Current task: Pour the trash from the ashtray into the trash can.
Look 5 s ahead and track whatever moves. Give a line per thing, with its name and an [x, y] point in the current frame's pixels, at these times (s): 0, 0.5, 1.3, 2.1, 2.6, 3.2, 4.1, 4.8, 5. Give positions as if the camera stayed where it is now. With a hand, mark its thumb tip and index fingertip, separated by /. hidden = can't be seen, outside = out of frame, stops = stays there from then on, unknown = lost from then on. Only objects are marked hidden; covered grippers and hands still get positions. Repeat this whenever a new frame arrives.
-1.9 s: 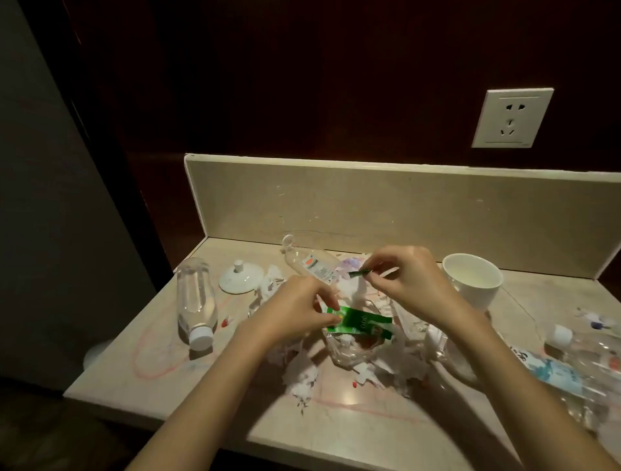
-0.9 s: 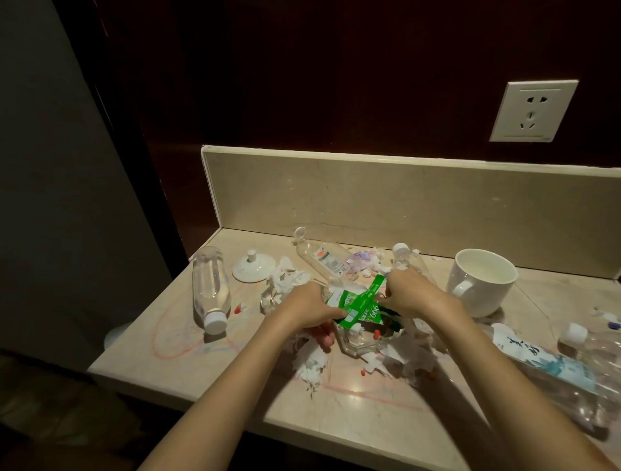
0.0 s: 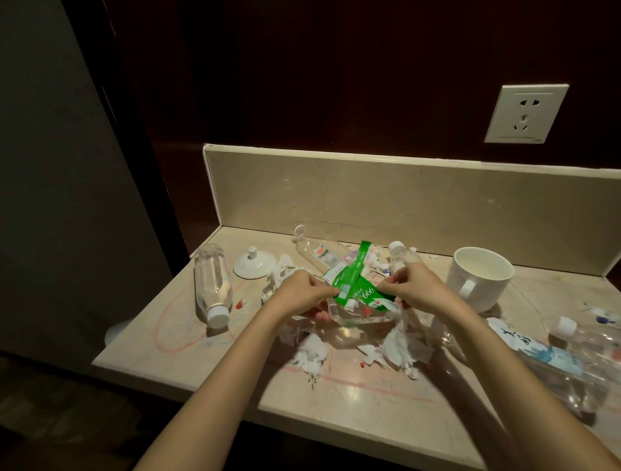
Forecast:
clear glass ashtray: [361, 302] [330, 311] outside outside outside outside [164, 437] [319, 337] [325, 323]
torn green wrapper: [359, 285] [329, 289] outside outside outside hidden hidden hidden hidden
left hand: [338, 291]/[328, 298] [307, 295]/[307, 301] outside outside outside outside [113, 445]/[144, 431] [299, 320]/[305, 332] [307, 303]/[311, 315]
right hand: [375, 286]/[383, 296] [348, 291]/[355, 295] outside outside outside outside [204, 413]/[210, 442] [328, 347]/[345, 345] [334, 330]/[352, 334]

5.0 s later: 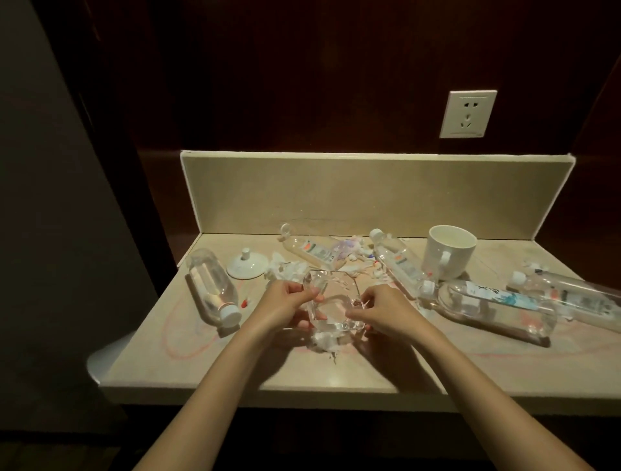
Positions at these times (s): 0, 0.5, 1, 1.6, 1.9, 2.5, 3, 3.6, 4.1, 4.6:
clear glass ashtray: [335, 304] [333, 286] [323, 273] [302, 256] [259, 232] [234, 239] stops
clear glass ashtray: [286, 275] [286, 275] [286, 275] [286, 275] [286, 275] [286, 275] [286, 275] [294, 285] [299, 263] [281, 271]
wad of white tissue scraps: [287, 268] [287, 268] [287, 268] [287, 268] [287, 268] [287, 268] [287, 268] [292, 275] [294, 252] [273, 260]
left hand: [318, 287]/[321, 299] [322, 269]/[322, 281] [308, 257]/[312, 268] [285, 243]/[287, 253] [241, 226]/[242, 229] [216, 230]/[212, 233] [225, 222]/[225, 227] [273, 279]/[271, 284] [281, 259]/[273, 268] [260, 266]/[255, 272]
right hand: [344, 309]/[358, 311] [346, 289]/[353, 273] [356, 269]/[358, 271] [319, 248]/[319, 260] [275, 221]/[275, 235] [247, 231]/[254, 239] [261, 230]/[264, 238] [320, 279]/[333, 293] [320, 260]/[324, 268] [299, 265]/[309, 281]

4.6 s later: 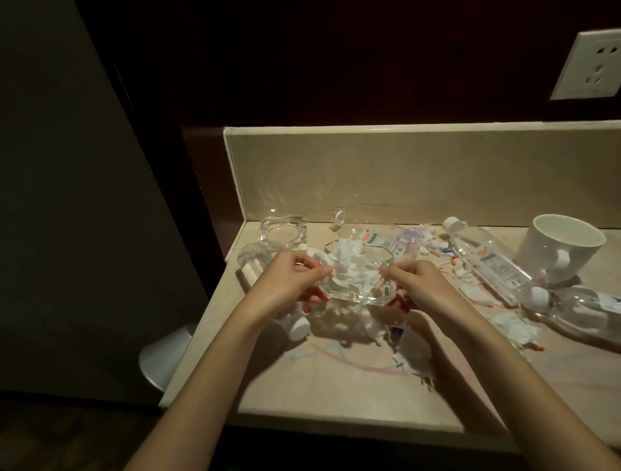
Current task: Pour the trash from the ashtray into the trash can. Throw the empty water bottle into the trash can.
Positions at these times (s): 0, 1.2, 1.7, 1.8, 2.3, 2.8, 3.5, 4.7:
clear glass ashtray: [356, 278] outside outside outside outside outside [386, 347] [373, 282]
wad of white tissue scraps: [352, 267] outside outside outside outside outside hidden hidden
left hand: [330, 271]/[321, 276] outside outside outside outside outside [340, 333]/[337, 347] [348, 265]/[328, 263]
right hand: [375, 268]/[383, 286] outside outside outside outside outside [419, 336]/[420, 359] [385, 222]/[401, 207]

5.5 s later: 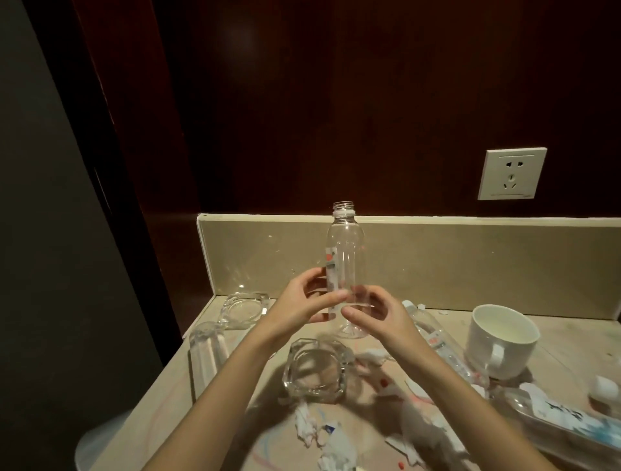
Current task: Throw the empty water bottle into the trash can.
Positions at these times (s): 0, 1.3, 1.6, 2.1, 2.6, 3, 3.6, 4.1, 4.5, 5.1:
empty plastic bottle without cap: [345, 272] [341, 297] [329, 305] [142, 456] outside outside outside hidden hidden hidden
empty plastic bottle with white cap: [439, 343] [406, 292] [391, 302] [220, 422] outside outside outside hidden hidden hidden
left hand: [349, 295]/[344, 276] [344, 320]/[342, 297] [330, 330]/[327, 305] outside/[152, 435] outside outside outside outside [326, 426]/[336, 393] [467, 417]/[476, 394]
right hand: [340, 309]/[345, 290] [403, 307]/[398, 284] [387, 317]/[384, 294] outside/[220, 399] outside outside outside outside [361, 429]/[353, 396] [561, 454]/[551, 405]

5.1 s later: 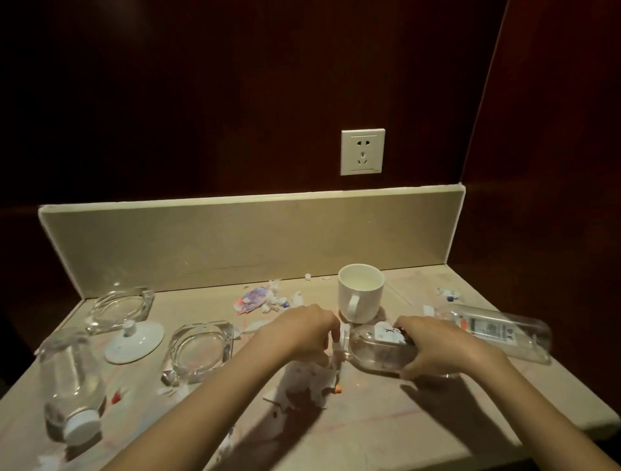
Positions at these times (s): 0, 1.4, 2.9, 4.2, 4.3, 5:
water bottle with blue label: [396, 350] [193, 258] [159, 268] stops
full water bottle with orange-marked label: [72, 384] [72, 384] [64, 319] [204, 250] [204, 254] [197, 266]
left hand: [329, 359]/[338, 339] [185, 309]/[180, 273] [78, 346]/[82, 309] [155, 308]/[151, 284] [151, 312]/[148, 288] [181, 314]/[185, 295]
right hand: [394, 368]/[391, 333] [182, 282]/[197, 260] [154, 315]/[161, 295] [183, 282]/[207, 261] [185, 285]/[206, 264] [200, 299]/[217, 276]

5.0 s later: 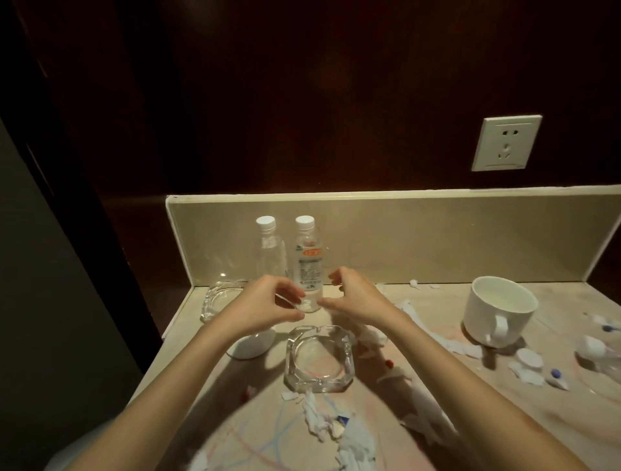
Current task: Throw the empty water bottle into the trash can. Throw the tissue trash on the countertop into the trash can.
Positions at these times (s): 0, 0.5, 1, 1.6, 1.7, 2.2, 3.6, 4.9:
empty plastic bottle with white cap: [602, 355] [602, 355] [602, 355] [615, 354] [607, 324] [545, 280] outside hidden
left hand: [306, 317]/[308, 297] [434, 348]/[432, 322] [584, 386]/[568, 352] [603, 385]/[578, 348] [616, 376]/[583, 336] [605, 343]/[563, 297] outside [316, 443]/[308, 408]
right hand: [318, 301]/[329, 277] [470, 354]/[464, 327] outside outside outside [617, 322]/[578, 293] outside [366, 469]/[349, 419]

